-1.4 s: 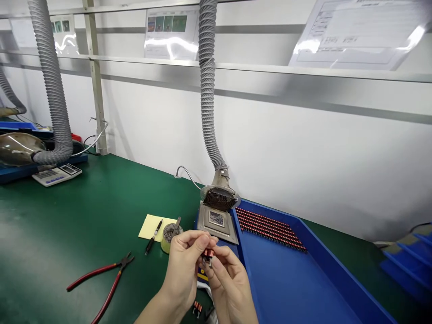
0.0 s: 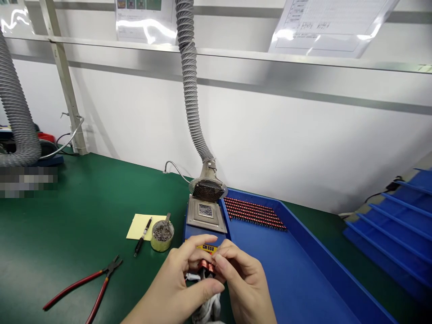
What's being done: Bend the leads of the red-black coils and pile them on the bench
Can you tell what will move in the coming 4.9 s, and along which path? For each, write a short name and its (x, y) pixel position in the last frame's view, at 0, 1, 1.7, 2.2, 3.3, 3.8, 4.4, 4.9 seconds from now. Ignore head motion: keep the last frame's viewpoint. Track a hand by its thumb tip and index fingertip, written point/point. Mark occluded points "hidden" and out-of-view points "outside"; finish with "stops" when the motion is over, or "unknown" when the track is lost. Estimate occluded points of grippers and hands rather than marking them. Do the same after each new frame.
red-black coil: (207, 267) (204, 268) (204, 273) (197, 264) (184, 262) (185, 266) (188, 271) hidden
left hand: (221, 285)/(217, 240) (219, 281)/(216, 242) (218, 287)/(222, 247) (218, 267)/(219, 248) (206, 256)/(204, 270) (206, 263)/(212, 279) (203, 259)/(208, 275) (205, 260)/(210, 275)
right hand: (216, 253)/(210, 267) (217, 252)/(211, 266) (213, 257)/(209, 267) (216, 257)/(211, 271) (207, 271)/(207, 280) (224, 257)/(218, 278) (216, 269)/(211, 262) (223, 268)/(217, 267)

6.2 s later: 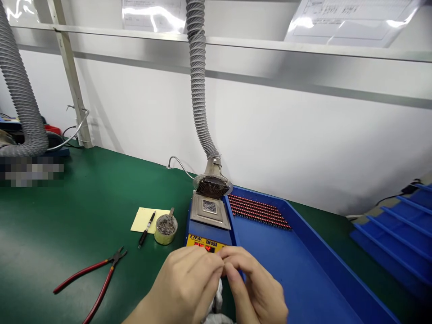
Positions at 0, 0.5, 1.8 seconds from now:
left hand: (216, 265)/(225, 278) (218, 265)/(226, 280) (212, 246)/(212, 243)
right hand: (228, 263)/(222, 274) (228, 264)/(221, 277) (205, 250)/(204, 243)

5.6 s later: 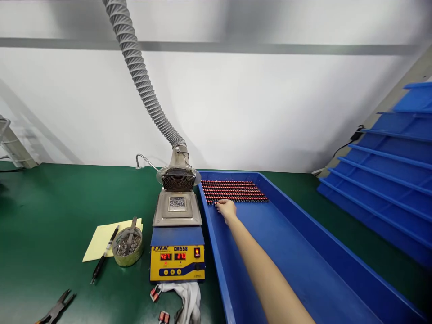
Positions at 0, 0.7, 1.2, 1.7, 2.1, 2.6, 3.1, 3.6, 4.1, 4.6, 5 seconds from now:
red-black coil: (164, 317) (164, 317) (163, 320) (137, 291) (123, 295) (135, 289) outside (143, 314) (122, 309) (112, 317) (110, 315)
right hand: (216, 197)/(217, 197) (214, 199)/(216, 200) (215, 271)/(198, 302) (122, 308)/(130, 289) (103, 313)/(126, 292) (135, 303)/(147, 287) (174, 289)/(164, 322) (133, 310)/outside (131, 315)/outside (129, 319)/outside (143, 319)/outside

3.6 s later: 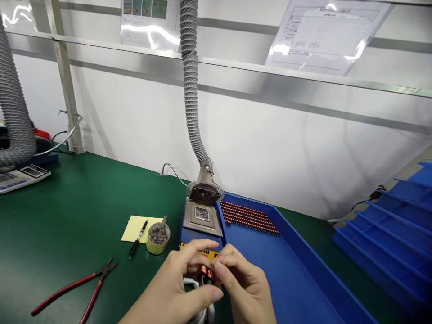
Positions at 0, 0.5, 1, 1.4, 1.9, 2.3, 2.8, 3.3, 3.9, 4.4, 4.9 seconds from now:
red-black coil: (205, 273) (192, 265) (189, 268) (187, 266) (191, 273) hidden hidden hidden hidden hidden hidden
left hand: (217, 291)/(217, 246) (210, 262)/(213, 270) (208, 261)/(209, 276) (206, 256)/(206, 272) (208, 262)/(212, 278) (208, 264)/(214, 279) (212, 268)/(218, 285) (212, 267)/(218, 285) (215, 266)/(219, 283) (214, 267)/(218, 283) (211, 271)/(220, 286)
right hand: (215, 260)/(209, 273) (213, 263)/(209, 270) (211, 265)/(213, 273) (218, 268)/(216, 274) (219, 274)/(208, 268) (225, 275)/(219, 273) (223, 276)/(221, 275) (224, 281)/(223, 281) (221, 278)/(219, 275) (221, 273)/(221, 272) (231, 263)/(227, 296)

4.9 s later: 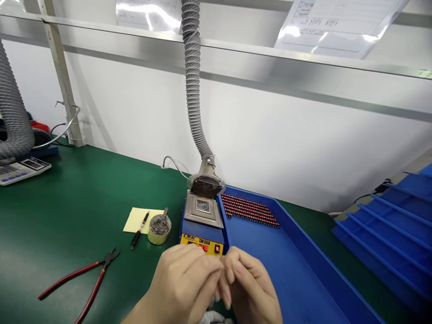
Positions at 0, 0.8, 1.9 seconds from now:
red-black coil: hidden (195, 248) (188, 255)
left hand: (213, 263)/(222, 278) (207, 252)/(210, 231) (199, 238)/(196, 232)
right hand: (233, 255)/(228, 287) (226, 254)/(224, 266) (194, 249)/(195, 248)

